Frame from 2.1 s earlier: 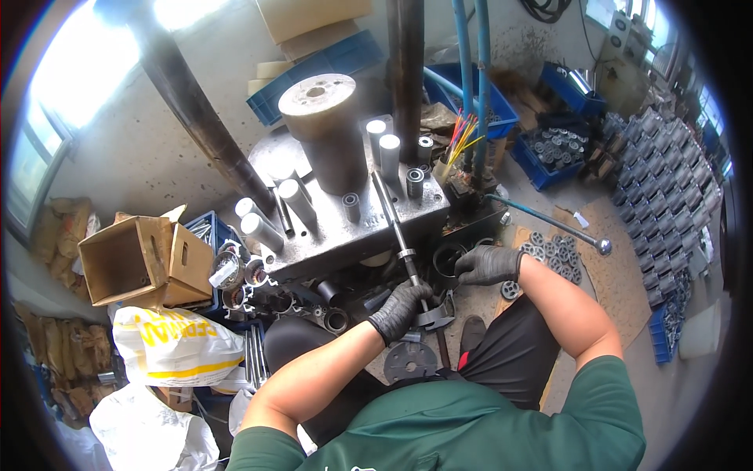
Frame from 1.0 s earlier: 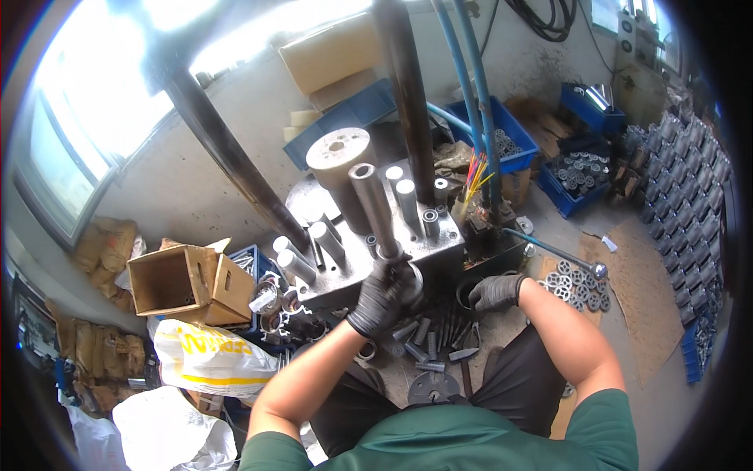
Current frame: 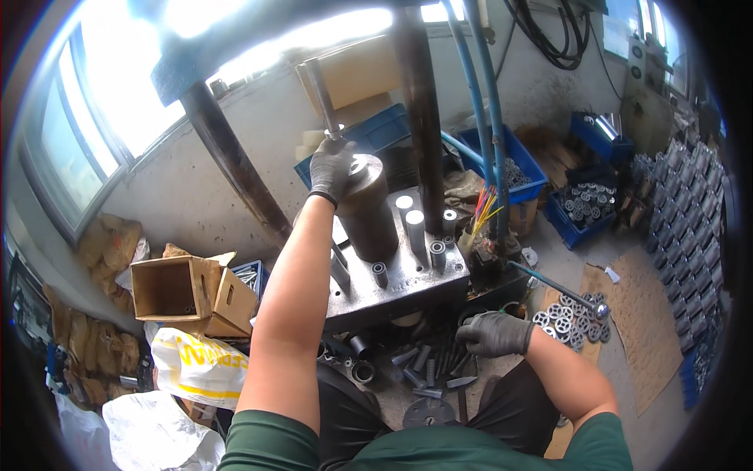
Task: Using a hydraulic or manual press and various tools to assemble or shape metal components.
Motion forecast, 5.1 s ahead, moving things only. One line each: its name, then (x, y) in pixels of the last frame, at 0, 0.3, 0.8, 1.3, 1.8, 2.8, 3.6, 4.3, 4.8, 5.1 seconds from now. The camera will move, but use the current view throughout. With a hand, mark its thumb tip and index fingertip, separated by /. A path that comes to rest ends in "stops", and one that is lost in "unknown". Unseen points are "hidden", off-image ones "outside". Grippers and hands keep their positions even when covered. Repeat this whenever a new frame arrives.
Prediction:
long steel sleeve tube: (321, 94) (322, 94) (324, 92) (324, 93) (327, 94) (329, 94) (323, 96) (326, 100) (329, 106) (329, 108)
blue press lever with ball knob: (558, 286) (543, 279) (541, 298) (543, 298) (543, 299) (542, 295) (543, 300) (543, 301) (545, 301) (544, 295)
left hand: (352, 144)/(347, 141) (348, 139)/(329, 121) (345, 122)/(343, 131) (345, 123)/(337, 121) (354, 133)/(323, 105) (345, 128)/(340, 114) (350, 128)/(341, 108) (342, 137)/(333, 123) (337, 139)/(342, 131) (338, 143)/(347, 134)
right hand: (470, 350)/(462, 340) (554, 303)/(546, 291) (559, 352)/(561, 347) (560, 351)/(562, 347) (561, 351)/(565, 346) (567, 337)/(567, 328) (562, 354)/(562, 349) (563, 357)/(565, 352) (564, 357)/(563, 348) (566, 344)/(562, 332)

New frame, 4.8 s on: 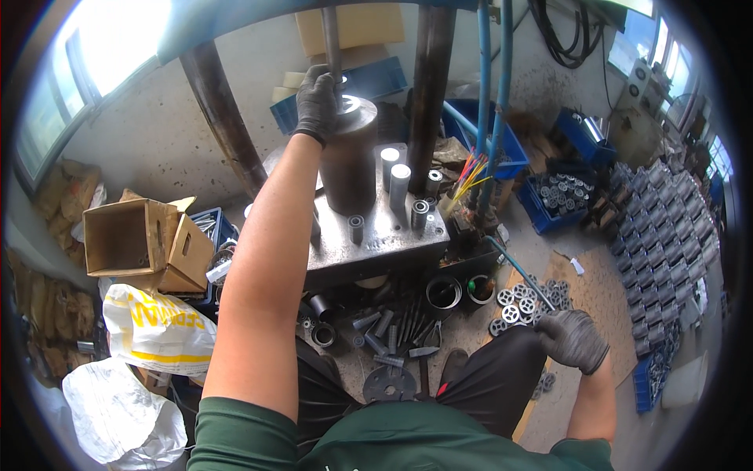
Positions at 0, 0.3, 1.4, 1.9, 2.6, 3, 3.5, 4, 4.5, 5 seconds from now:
blue press lever with ball knob: (526, 278) (527, 272) (528, 270) (530, 199) (528, 202) (531, 206) (532, 263) (549, 267) stops
small ball bearing: (355, 220) (355, 220) (355, 220) (355, 220) (355, 220) (354, 221) (359, 220) (371, 228) (372, 116) (361, 117)
left hand: (329, 78)/(336, 71) (329, 82)/(340, 74) (330, 85)/(341, 77) (318, 80)/(328, 72) (328, 126)/(323, 115) (360, 222)/(357, 213) (357, 224)/(358, 215) (387, 231)/(386, 212) (341, 211)/(340, 195) (315, 128)/(308, 115)
right hand: (543, 337)/(542, 328) (548, 325)/(544, 311) (552, 314)/(547, 303) (548, 116)/(550, 118) (545, 123)/(548, 126) (560, 138)/(558, 134) (560, 280)/(557, 268) (380, 255)/(370, 235) (373, 122)/(374, 113) (360, 118)/(366, 119)

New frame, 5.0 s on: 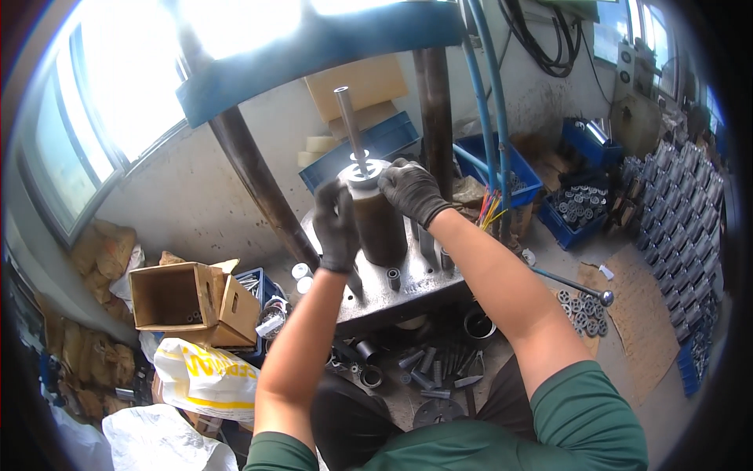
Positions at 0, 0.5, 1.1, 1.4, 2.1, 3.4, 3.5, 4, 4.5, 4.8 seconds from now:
steel shaft with gear and bearing: (362, 166) (356, 164) (351, 153) (350, 154) (354, 150) (362, 141) stops
long steel sleeve tube: (349, 120) (333, 116) (291, 124) (293, 125) (299, 114) (337, 83) (341, 83) stops
blue press lever with ball knob: (565, 280) (565, 280) (565, 280) (565, 280) (561, 258) (557, 256) (558, 267) (552, 280) (551, 289) (551, 288)
left hand: (345, 194)/(337, 182) (357, 152)/(344, 147) (343, 139)/(327, 135) (342, 143)/(331, 140) (345, 136)/(333, 135) (359, 123)/(351, 117) (359, 122)/(354, 117) (367, 120)/(360, 118) stops
right hand: (382, 178)/(388, 178) (378, 181)/(381, 181) (371, 179)/(369, 163) (410, 210)/(407, 203) (570, 233)/(577, 235) (570, 237)/(575, 232) (577, 265)/(574, 247) (572, 318)/(571, 308) (575, 342)/(576, 337) (576, 340)/(574, 336)

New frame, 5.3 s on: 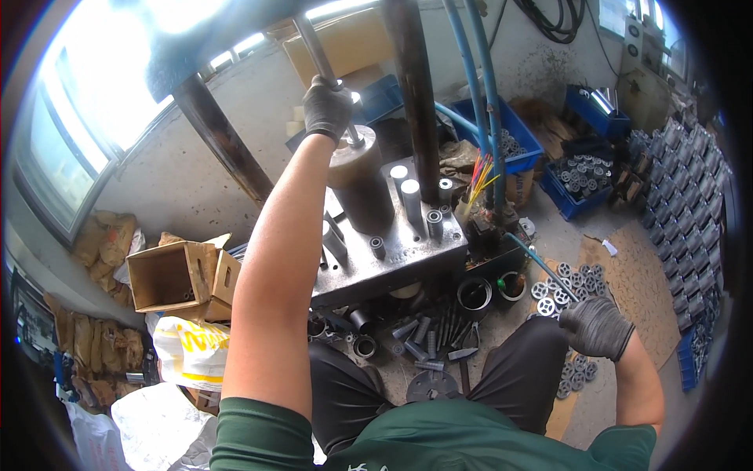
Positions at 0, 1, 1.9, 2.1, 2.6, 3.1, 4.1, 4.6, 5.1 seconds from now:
steel shaft with gear and bearing: (345, 108) (348, 110) (348, 109) (348, 108) (347, 108) (347, 108) (383, 183) (435, 293) (437, 310)
long steel sleeve tube: (314, 47) (321, 48) (320, 47) (320, 46) (319, 46) (318, 48) (318, 148) (407, 242) (407, 235)
blue press lever with ball knob: (546, 268) (544, 265) (546, 265) (545, 264) (545, 265) (542, 259) (546, 203) (540, 253) (559, 255)
small ball bearing: (355, 144) (355, 144) (355, 144) (355, 144) (355, 144) (355, 144) (427, 282) (451, 335) (458, 354)
left hand: (341, 87)/(335, 88) (345, 73)/(338, 84) (348, 71)/(339, 86) (346, 73)/(339, 86) (346, 73)/(338, 87) (345, 74)/(338, 88) (385, 180)/(383, 169) (430, 267)/(437, 271) (432, 272)/(443, 290)
right hand: (568, 332)/(569, 326) (568, 322)/(562, 312) (567, 320)/(566, 314) (569, 321)/(568, 317) (570, 321)/(566, 317) (574, 301)/(569, 292) (551, 139)/(552, 138) (580, 238)/(580, 231) (486, 306)/(488, 295)

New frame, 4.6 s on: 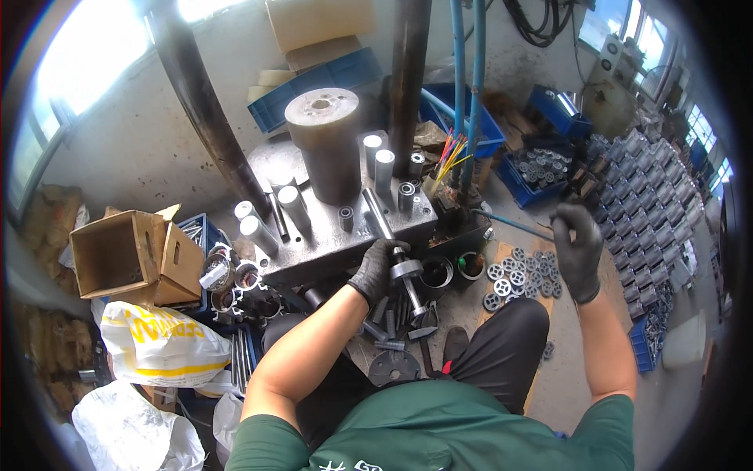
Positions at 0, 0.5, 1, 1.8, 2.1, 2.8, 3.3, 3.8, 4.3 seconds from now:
steel shaft with gear and bearing: (405, 268) (406, 286) (415, 315) (552, 443) (560, 466) hidden hidden hidden hidden
small ball bearing: (420, 312) (425, 332) (423, 361) hidden hidden hidden hidden hidden hidden
white woven sack: hidden hidden hidden hidden hidden (277, 447) (260, 462) (266, 468) outside
left hand: (401, 241)/(407, 246) (401, 247)/(412, 265) (413, 298)/(410, 273) (391, 319)/(396, 313) (394, 319)/(399, 315) (233, 327)/(234, 320) (282, 425)/(277, 423) (260, 415)/(262, 416) (264, 457)/(266, 464)
right hand: (559, 217)/(560, 211) (457, 282)/(456, 272) (423, 289)/(408, 298) (556, 424)/(555, 421) (575, 466)/(566, 467) (531, 268)/(529, 266) (461, 289)/(456, 288) (478, 259)/(473, 257) (486, 251)/(483, 252)

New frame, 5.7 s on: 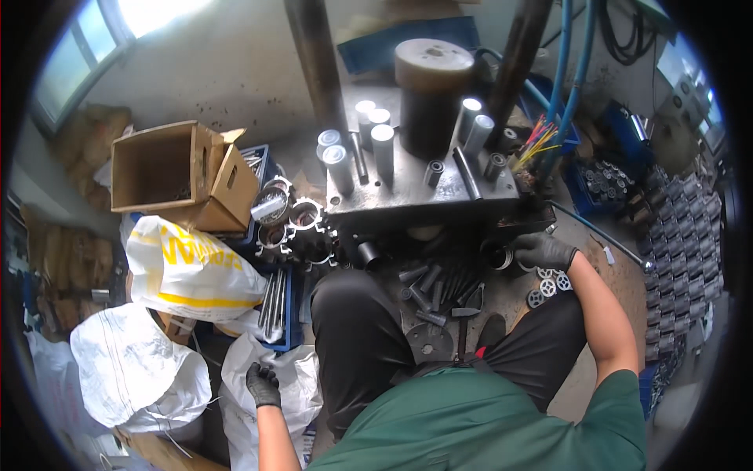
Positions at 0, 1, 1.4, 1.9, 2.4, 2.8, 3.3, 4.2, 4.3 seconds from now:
white woven sack: (268, 394) (327, 347) (327, 347) (327, 347) hidden hidden hidden hidden hidden
steel shaft: hidden (380, 139) (408, 154) (479, 196) (501, 207) (563, 252) (548, 381) (523, 379) (522, 378)
small ball bearing: (498, 160) (492, 169) (500, 157) (500, 168) (478, 215) (530, 324) (550, 382) (522, 379) (521, 378)
left hand: (256, 364)/(259, 366) (397, 152)/(390, 143) (423, 179)/(417, 180) (469, 217)/(466, 213) (478, 231)/(477, 210) (457, 238)/(463, 217) (424, 238)/(432, 218) (417, 239)/(421, 226) (417, 239)/(422, 226)
right hand: (517, 255)/(514, 250) (490, 176)/(491, 160) (500, 162)/(499, 152) (512, 174)/(503, 152) (483, 204)/(463, 194) (550, 255)/(543, 253) (562, 374)/(552, 376) (520, 370)/(524, 367) (517, 368)/(525, 366)

